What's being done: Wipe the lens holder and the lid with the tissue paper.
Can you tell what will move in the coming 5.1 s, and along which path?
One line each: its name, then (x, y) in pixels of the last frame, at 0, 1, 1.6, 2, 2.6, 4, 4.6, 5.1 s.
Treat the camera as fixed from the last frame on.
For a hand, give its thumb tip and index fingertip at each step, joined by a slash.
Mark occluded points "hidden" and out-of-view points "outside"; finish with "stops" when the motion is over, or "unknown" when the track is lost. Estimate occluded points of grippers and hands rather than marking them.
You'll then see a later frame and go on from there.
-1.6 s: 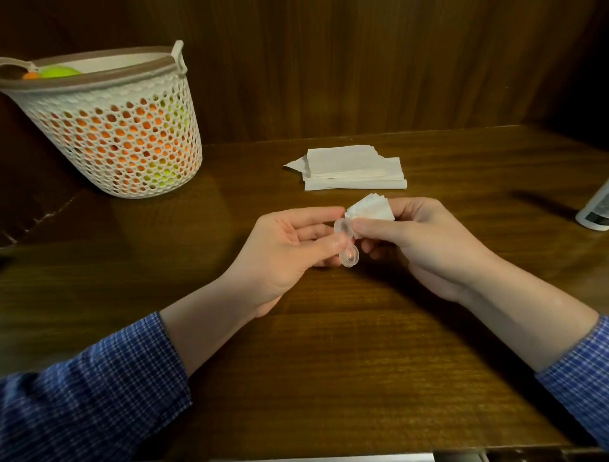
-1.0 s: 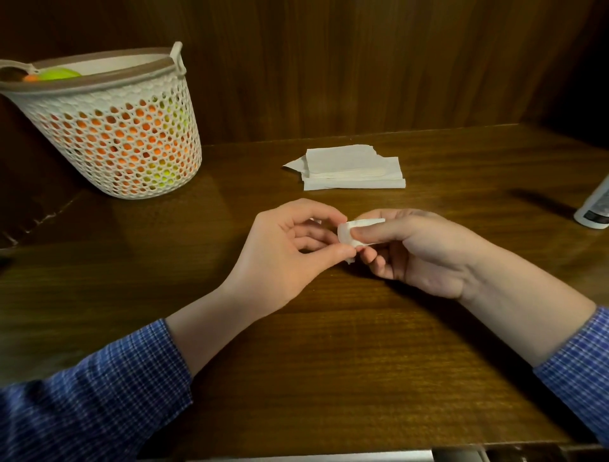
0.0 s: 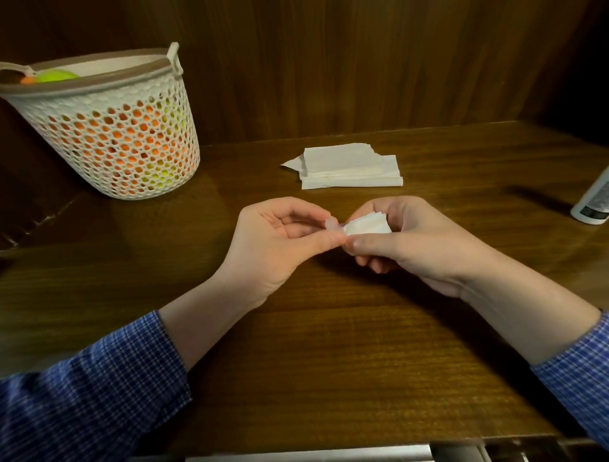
clear double-well lens holder: (334, 227) (335, 235) (309, 216) (269, 244) hidden (253, 247) stops
small folded white tissue: (367, 226) (374, 220) (366, 223) (407, 192) (407, 193) (389, 213) (382, 219) (389, 207)
pink lens holder lid: hidden hidden (344, 230) (344, 230) (344, 230) (360, 222) (357, 224) (362, 218)
left hand: (339, 237)/(333, 215) (327, 226)/(340, 214) (305, 213)/(302, 195) (272, 246)/(258, 198) (347, 227)/(343, 202) (360, 235)/(365, 207) (352, 234)/(367, 229) (362, 235)/(368, 204)
right hand: (344, 244)/(340, 239) (353, 235)/(351, 235) (354, 232)/(348, 240) (396, 197)/(394, 196) (392, 199)/(393, 186) (361, 224)/(361, 228) (360, 222)/(351, 212) (359, 211)/(355, 222)

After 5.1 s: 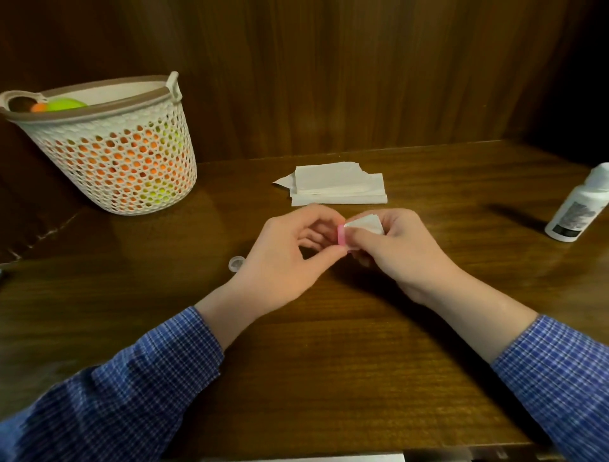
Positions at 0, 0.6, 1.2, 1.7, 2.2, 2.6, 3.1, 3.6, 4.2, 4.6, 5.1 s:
small folded white tissue: (365, 226) (360, 237) (366, 229) (363, 226) (373, 207) (360, 224) (354, 238) (360, 230) (372, 214) (369, 224) (384, 211)
pink lens holder lid: (342, 235) (336, 239) (344, 236) (338, 236) (339, 232) (338, 228) (336, 256) (340, 235) (284, 271) (270, 293) hidden
left hand: (341, 252)/(346, 223) (332, 249)/(346, 247) (338, 250)/(346, 226) (333, 247)/(345, 239) (336, 233)/(353, 239) (334, 238)/(345, 232) (338, 242)/(349, 262) (344, 248)/(348, 234) (287, 285)/(288, 264) (274, 292)/(273, 272) (364, 242)/(346, 218)
right hand: (339, 230)/(334, 239) (338, 238)/(330, 225) (338, 237)/(334, 244) (337, 231)/(337, 227) (360, 209)/(353, 198) (346, 228)/(343, 225) (336, 248)/(337, 237) (341, 237)/(331, 240) (362, 221)/(361, 216) (355, 229)/(360, 224) (368, 216)/(372, 214)

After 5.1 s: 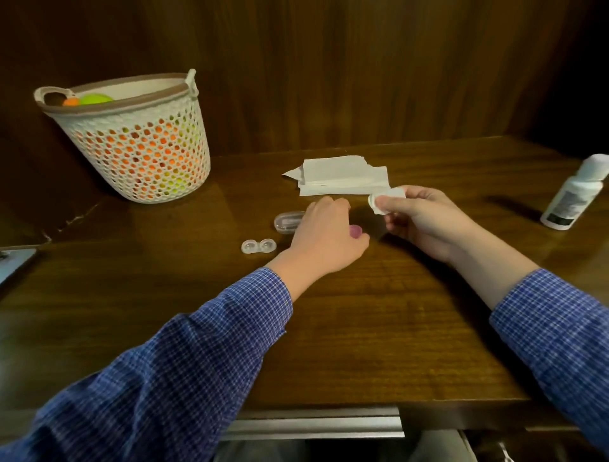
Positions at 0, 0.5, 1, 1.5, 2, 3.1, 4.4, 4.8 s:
small folded white tissue: (386, 199) (377, 210) (383, 205) (373, 211) (356, 231) (363, 222) (359, 218) (363, 222)
pink lens holder lid: (355, 231) (355, 224) (365, 213) (353, 220) (336, 244) (343, 222) (340, 217) (345, 227)
left hand: (367, 229)/(351, 207) (365, 226)/(364, 219) (370, 222)/(373, 202) (358, 227)/(360, 211) (334, 243)/(346, 250) (338, 230)/(345, 221) (335, 231)/(341, 210) (342, 236)/(349, 227)
right hand: (372, 204)/(375, 201) (361, 217)/(361, 217) (364, 213)/(362, 212) (351, 215)/(364, 191) (336, 236)/(330, 230) (340, 219)/(342, 218) (344, 221)/(343, 217) (346, 225)/(350, 211)

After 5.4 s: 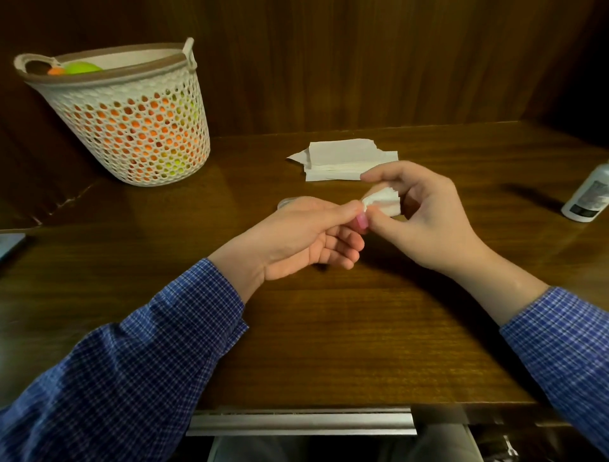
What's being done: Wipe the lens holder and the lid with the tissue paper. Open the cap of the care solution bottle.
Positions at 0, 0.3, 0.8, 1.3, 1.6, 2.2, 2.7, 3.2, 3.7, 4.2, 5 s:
small folded white tissue: (383, 201) (383, 203) (375, 203) (375, 197) (376, 204) (246, 194) stops
pink lens holder lid: (362, 220) (361, 215) (360, 216) (357, 216) (294, 167) (258, 191) (312, 210) (327, 246) (333, 250) stops
white flip-cap care solution bottle: (589, 193) (589, 193) (589, 193) (589, 193) (589, 193) (589, 193) (589, 193) (589, 193) (589, 193) (589, 193) (426, 189)
left hand: (359, 209)/(369, 229) (358, 229)/(364, 204) (351, 218)/(363, 222) (348, 207)/(362, 229) (288, 161)/(294, 164) (225, 194)/(228, 182) (293, 232)/(288, 205) (292, 272)/(294, 241) (303, 265)/(299, 225) (371, 251)/(359, 205) (424, 148)/(416, 131)
right hand: (360, 208)/(362, 175) (355, 211)/(362, 186) (360, 206)/(362, 188) (359, 199)/(361, 181) (365, 207)/(361, 195) (246, 150)/(241, 157) (279, 219)/(281, 217) (311, 270)/(299, 238) (333, 265)/(324, 231) (563, 233)/(575, 223) (403, 199)/(413, 188)

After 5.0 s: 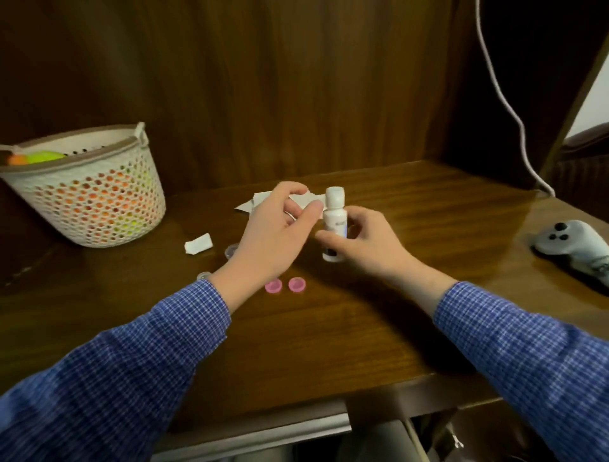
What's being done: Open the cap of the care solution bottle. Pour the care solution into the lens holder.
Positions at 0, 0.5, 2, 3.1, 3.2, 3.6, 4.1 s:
clear double-well lens holder: (207, 277) (207, 277) (207, 277) (181, 297) (183, 300) (187, 300) (188, 300)
white flip-cap care solution bottle: (334, 225) (226, 242) (262, 198) (219, 248) (215, 250) stops
left hand: (316, 198)/(312, 186) (202, 215)/(216, 208) (184, 217)/(202, 221) (184, 303)/(188, 263) (186, 306)/(190, 264) stops
right hand: (315, 235)/(324, 225) (205, 261)/(214, 249) (268, 191)/(256, 200) (205, 222)/(208, 239) (198, 227)/(201, 243) (186, 240)/(191, 246) (189, 240)/(192, 245)

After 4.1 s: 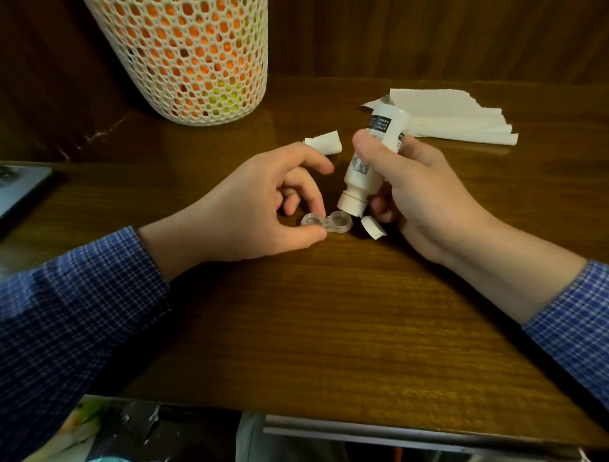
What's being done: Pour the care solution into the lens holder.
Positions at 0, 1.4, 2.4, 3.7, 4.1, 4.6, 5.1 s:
clear double-well lens holder: (326, 223) (329, 219) (329, 218) (329, 219) (329, 221) (327, 220) (338, 231)
white flip-cap care solution bottle: (374, 159) (378, 155) (377, 156) (377, 156) (376, 157) (392, 151) (398, 152)
left hand: (329, 233)/(337, 169) (331, 229)/(334, 171) (330, 227)/(335, 173) (328, 227)/(333, 173) (327, 229)/(333, 174) (331, 240)/(336, 175) (312, 238)/(341, 176)
right hand: (354, 128)/(350, 140) (363, 123)/(361, 145) (361, 124)/(360, 142) (360, 124)/(361, 144) (359, 125)/(359, 140) (380, 112)/(371, 142) (392, 109)/(380, 136)

